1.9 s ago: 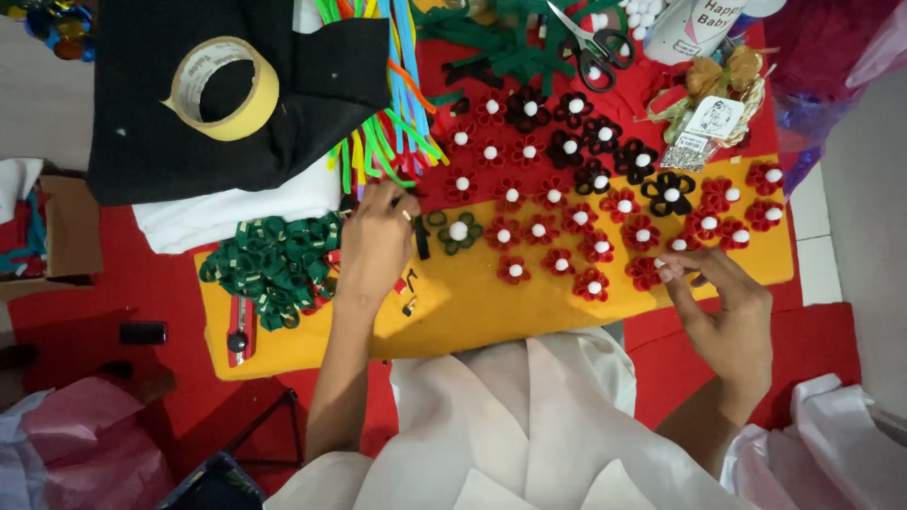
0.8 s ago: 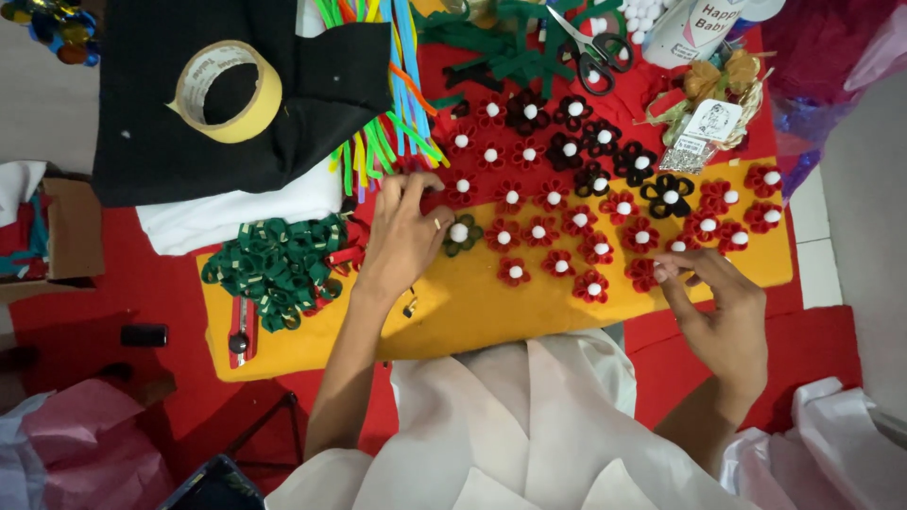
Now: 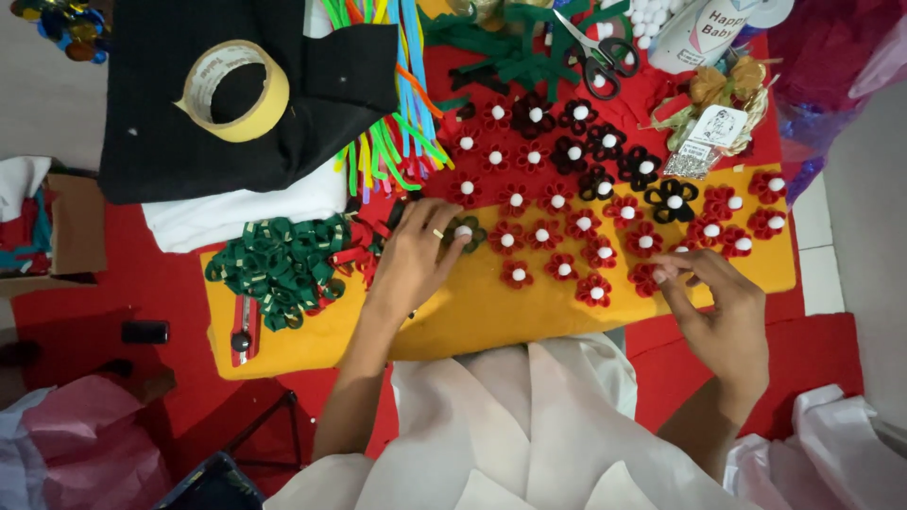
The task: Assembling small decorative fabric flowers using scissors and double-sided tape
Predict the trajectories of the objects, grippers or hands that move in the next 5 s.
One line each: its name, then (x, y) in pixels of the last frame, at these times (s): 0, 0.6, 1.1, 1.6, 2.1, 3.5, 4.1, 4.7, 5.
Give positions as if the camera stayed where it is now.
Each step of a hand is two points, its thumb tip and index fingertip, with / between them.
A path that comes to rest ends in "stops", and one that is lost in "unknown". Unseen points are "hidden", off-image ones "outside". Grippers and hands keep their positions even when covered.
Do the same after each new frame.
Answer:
small dark green felt strip: hidden hidden hidden hidden (537, 181) (546, 205) (544, 207) (502, 191) (494, 158)
left hand: (465, 232)/(461, 210) (453, 224)/(455, 202) (434, 263)/(430, 240) (439, 250)/(437, 197) (507, 236)/(491, 172) (557, 206)/(548, 178) (556, 203)/(551, 181) (504, 183)/(509, 176) (500, 149)/(501, 138)
right hand: (658, 275)/(655, 260) (625, 253)/(625, 238) (540, 53)/(554, 52) (583, 42)/(588, 53) (565, 186)/(588, 172) (556, 207)/(565, 202) (557, 212)/(563, 202) (628, 92)/(630, 75) (610, 87)/(623, 60)

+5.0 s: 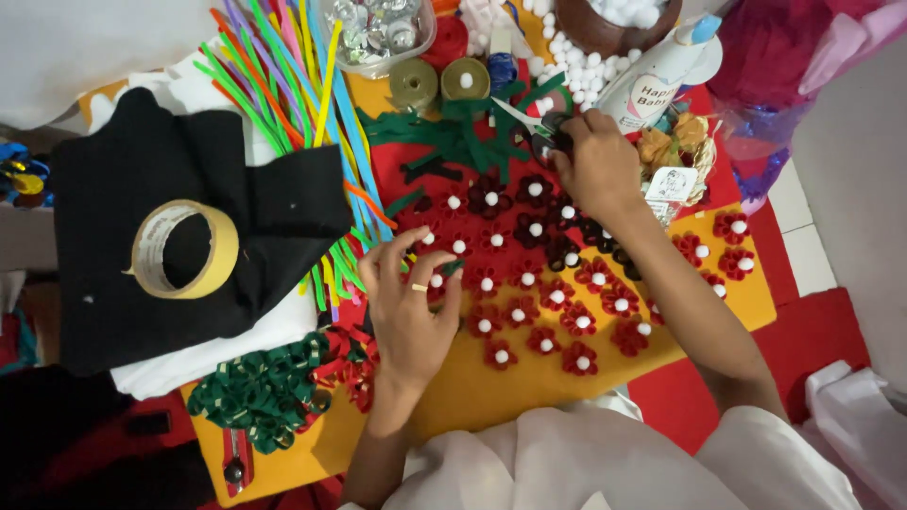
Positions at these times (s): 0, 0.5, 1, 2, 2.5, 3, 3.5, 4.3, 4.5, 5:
black-handled scissors: (543, 130) (608, 153) (597, 224) (591, 264) (591, 265) (590, 260) (599, 260) (566, 283) (565, 280) (572, 293)
roll of yellow double-sided tape: (184, 251) (184, 251) (184, 251) (189, 248) (191, 254) (193, 258) (317, 274) (461, 295) (453, 305) (461, 327)
small dark green felt strip: (451, 268) (432, 226) (399, 171) (384, 173) stops
left hand: (454, 266)/(452, 260) (429, 225)/(429, 219) (405, 176)/(391, 162) (239, 243)/(132, 214) (241, 245)/(135, 221) (248, 263)/(138, 227) (313, 313)/(306, 221) (406, 307)/(455, 262) (397, 319)/(453, 267) (397, 301)/(472, 259)
right hand: (558, 158)/(566, 132) (611, 183)/(628, 149) (595, 260)/(611, 222) (585, 283)/(598, 259) (586, 287)/(598, 262) (584, 282)/(594, 259) (553, 313)/(583, 251) (515, 291)/(521, 291) (519, 286)/(526, 288) (525, 306)/(536, 302)

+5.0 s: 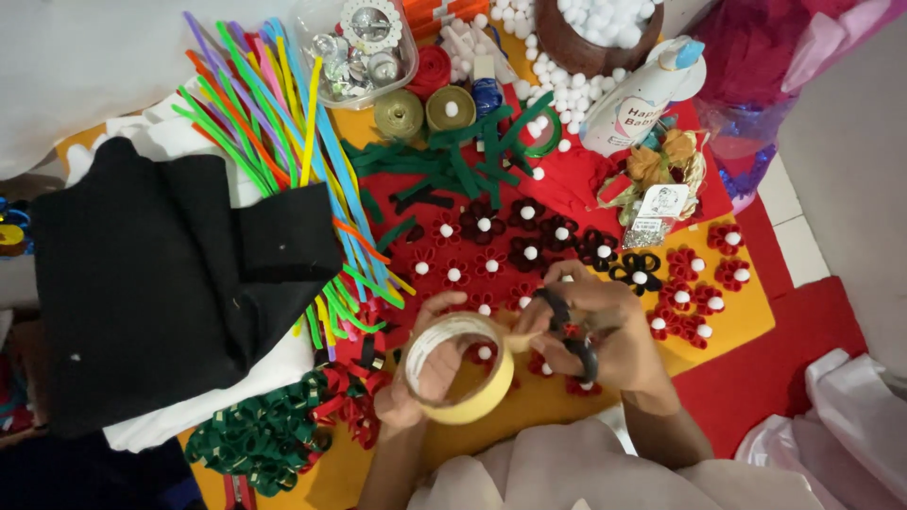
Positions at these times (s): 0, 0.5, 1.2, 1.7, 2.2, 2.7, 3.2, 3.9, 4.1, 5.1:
black-handled scissors: (570, 333) (579, 345) (604, 310) (565, 312) (550, 318) (571, 310) (569, 338) (563, 391) (560, 386) (526, 388)
roll of yellow double-sided tape: (458, 368) (501, 369) (523, 359) (474, 331) (475, 337) (370, 353) (163, 303) stops
small cut pieces of yellow tape: hidden hidden hidden hidden (509, 303) (533, 273) (523, 295) (509, 352) (511, 350) (488, 369)
left hand: (390, 344)/(466, 291) (520, 427)/(501, 308) (516, 392)/(537, 310) (494, 354)/(468, 287) (507, 365)/(465, 292) (428, 352)/(371, 309) (225, 287)/(153, 283) (508, 355)/(511, 352) (502, 349)/(503, 346) (483, 370)/(479, 375)
right hand: (522, 342)/(533, 337) (544, 366)/(539, 350) (556, 344)/(552, 329) (584, 353)/(568, 286) (574, 325)/(577, 319) (543, 336)/(603, 330) (545, 379)/(559, 370) (576, 429)/(574, 434) (595, 420)/(567, 431) (491, 420)/(554, 404)

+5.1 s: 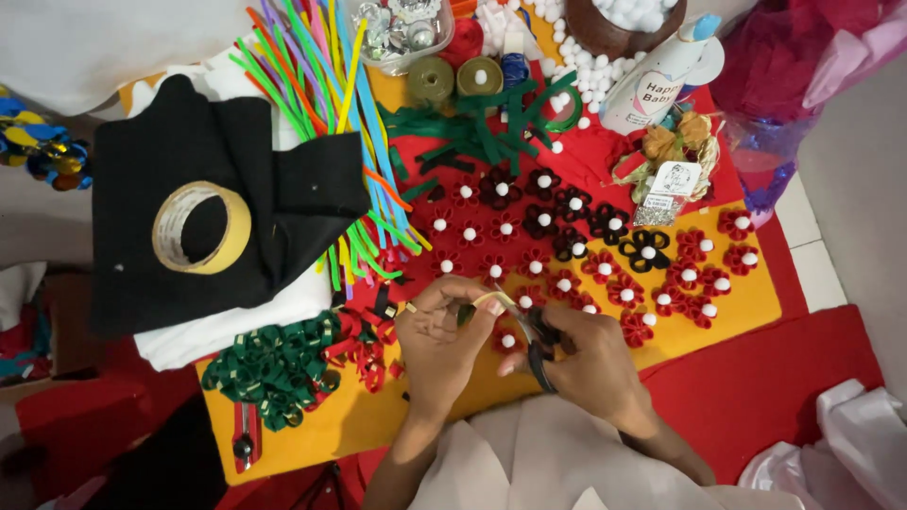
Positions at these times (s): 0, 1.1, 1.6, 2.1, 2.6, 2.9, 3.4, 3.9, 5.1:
black-handled scissors: (533, 337) (536, 368) (534, 358) (531, 347) (516, 359) (532, 350) (520, 370) (516, 351) (518, 352)
small cut pieces of yellow tape: (500, 299) (425, 351) (444, 343) (433, 304) (438, 282) (474, 303) (484, 307) (496, 302) (435, 296)
left hand: (495, 299)/(491, 304) (476, 331)/(436, 342) (495, 332)/(452, 335) (497, 328)/(432, 301) (473, 313)/(433, 277) (453, 316)/(479, 296) (474, 318)/(490, 314) (481, 318)/(495, 316) (470, 335)/(432, 287)
right hand: (497, 365)/(559, 353) (500, 402)/(524, 373) (491, 388)/(524, 382) (506, 361)/(536, 372) (495, 398)/(516, 382) (495, 393)/(514, 351) (478, 413)/(497, 365) (482, 379)/(514, 364) (502, 362)/(535, 367)

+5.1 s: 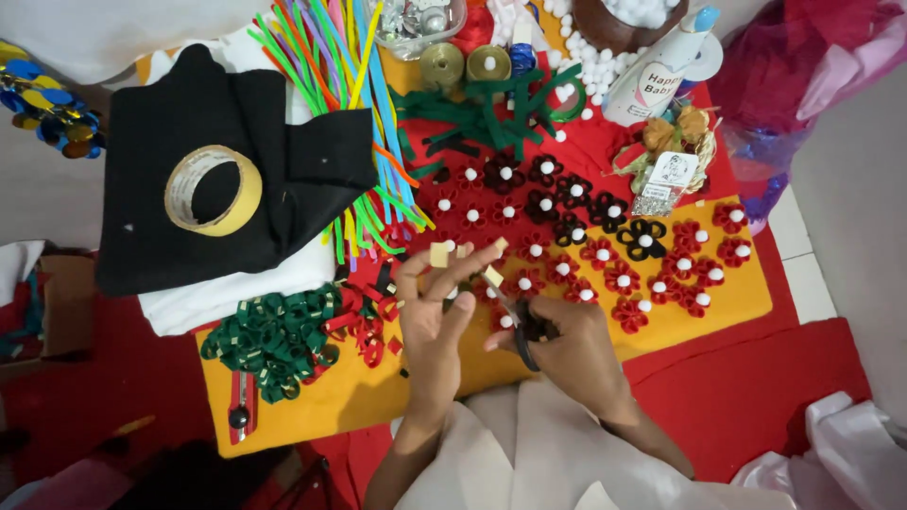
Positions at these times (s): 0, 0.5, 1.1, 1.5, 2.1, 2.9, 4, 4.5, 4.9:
black-handled scissors: (517, 323) (512, 323) (522, 309) (516, 297) (512, 316) (513, 338) (545, 319) (539, 306) (550, 313)
small cut pieces of yellow tape: (441, 255) (419, 254) (460, 225) (464, 223) (460, 227) (487, 243) (471, 264) (465, 262) (476, 258)
left hand: (474, 291)/(438, 249) (477, 291)/(416, 252) (430, 302)/(425, 227) (439, 300)/(435, 228) (430, 298)/(432, 234) (446, 318)/(451, 234) (485, 288)/(480, 282) (496, 300)/(490, 297) (451, 304)/(485, 269)
right hand: (501, 332)/(534, 337) (514, 332)/(535, 336) (513, 325)/(523, 313) (501, 307)/(522, 315) (511, 331)/(518, 333) (518, 363)/(514, 383) (511, 361)/(555, 319) (518, 319)/(556, 314) (543, 331)/(550, 316)

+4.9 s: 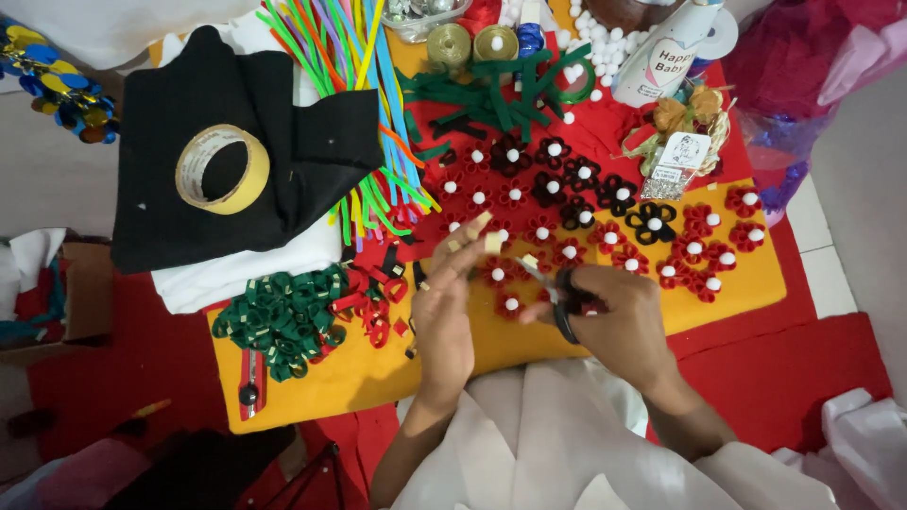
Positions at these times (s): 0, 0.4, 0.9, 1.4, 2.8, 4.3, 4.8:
black-handled scissors: (558, 295) (517, 325) (522, 368) (550, 319) (556, 323) (538, 371) (575, 182)
small cut pieces of yellow tape: (483, 235) (504, 238) (504, 238) (489, 220) (445, 221) (500, 256) (398, 255)
left hand: (457, 280)/(493, 246) (416, 286)/(524, 249) (403, 286)/(511, 235) (510, 296)/(495, 232) (571, 368)/(537, 256) (402, 299)/(537, 261) (355, 297)/(401, 256)
right hand: (550, 313)/(558, 298) (493, 353)/(514, 349) (505, 411)/(510, 393) (518, 358)/(522, 323) (534, 352)/(540, 351) (570, 430)/(537, 413) (581, 209)/(585, 190)

